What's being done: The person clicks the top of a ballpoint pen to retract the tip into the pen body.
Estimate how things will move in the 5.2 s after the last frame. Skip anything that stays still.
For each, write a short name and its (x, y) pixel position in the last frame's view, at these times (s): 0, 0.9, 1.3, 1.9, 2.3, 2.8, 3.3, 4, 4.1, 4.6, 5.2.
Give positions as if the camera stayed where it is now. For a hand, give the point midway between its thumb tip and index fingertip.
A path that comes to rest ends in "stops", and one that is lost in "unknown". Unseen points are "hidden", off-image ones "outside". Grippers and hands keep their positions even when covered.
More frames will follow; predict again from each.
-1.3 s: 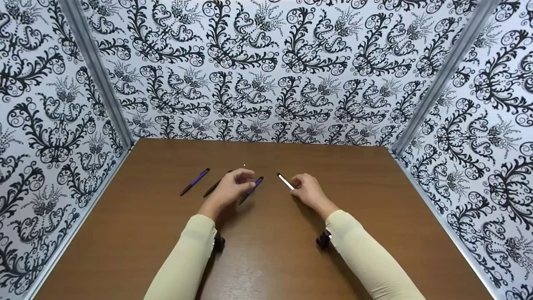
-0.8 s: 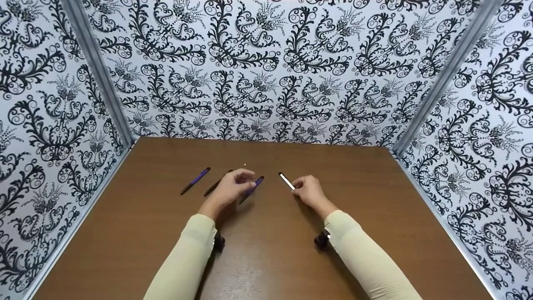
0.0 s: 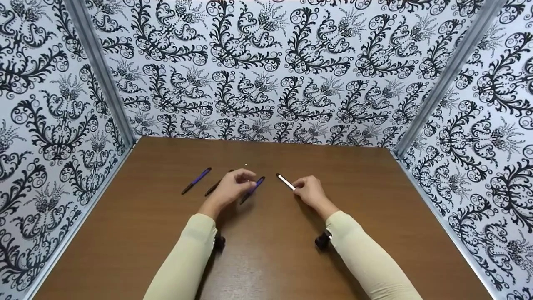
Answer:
white ballpoint pen: (287, 183) (285, 175) (279, 173) (275, 171) stops
left hand: (256, 183) (259, 178) (264, 172) (268, 165) stops
right hand: (295, 191) (293, 184) (287, 183) (283, 180) (280, 179) (278, 179) (276, 178) (275, 177) (275, 177) (276, 178) (280, 178)

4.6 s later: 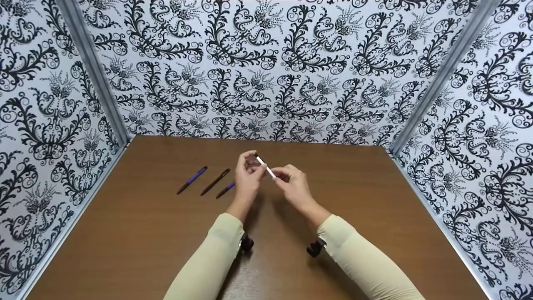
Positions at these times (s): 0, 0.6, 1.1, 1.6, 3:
white ballpoint pen: (266, 167) (269, 167) (274, 168) (278, 170) (282, 181)
left hand: (263, 162) (262, 162) (255, 163) (248, 166) (237, 172)
right hand: (273, 177) (276, 177) (282, 177) (286, 180) (291, 189)

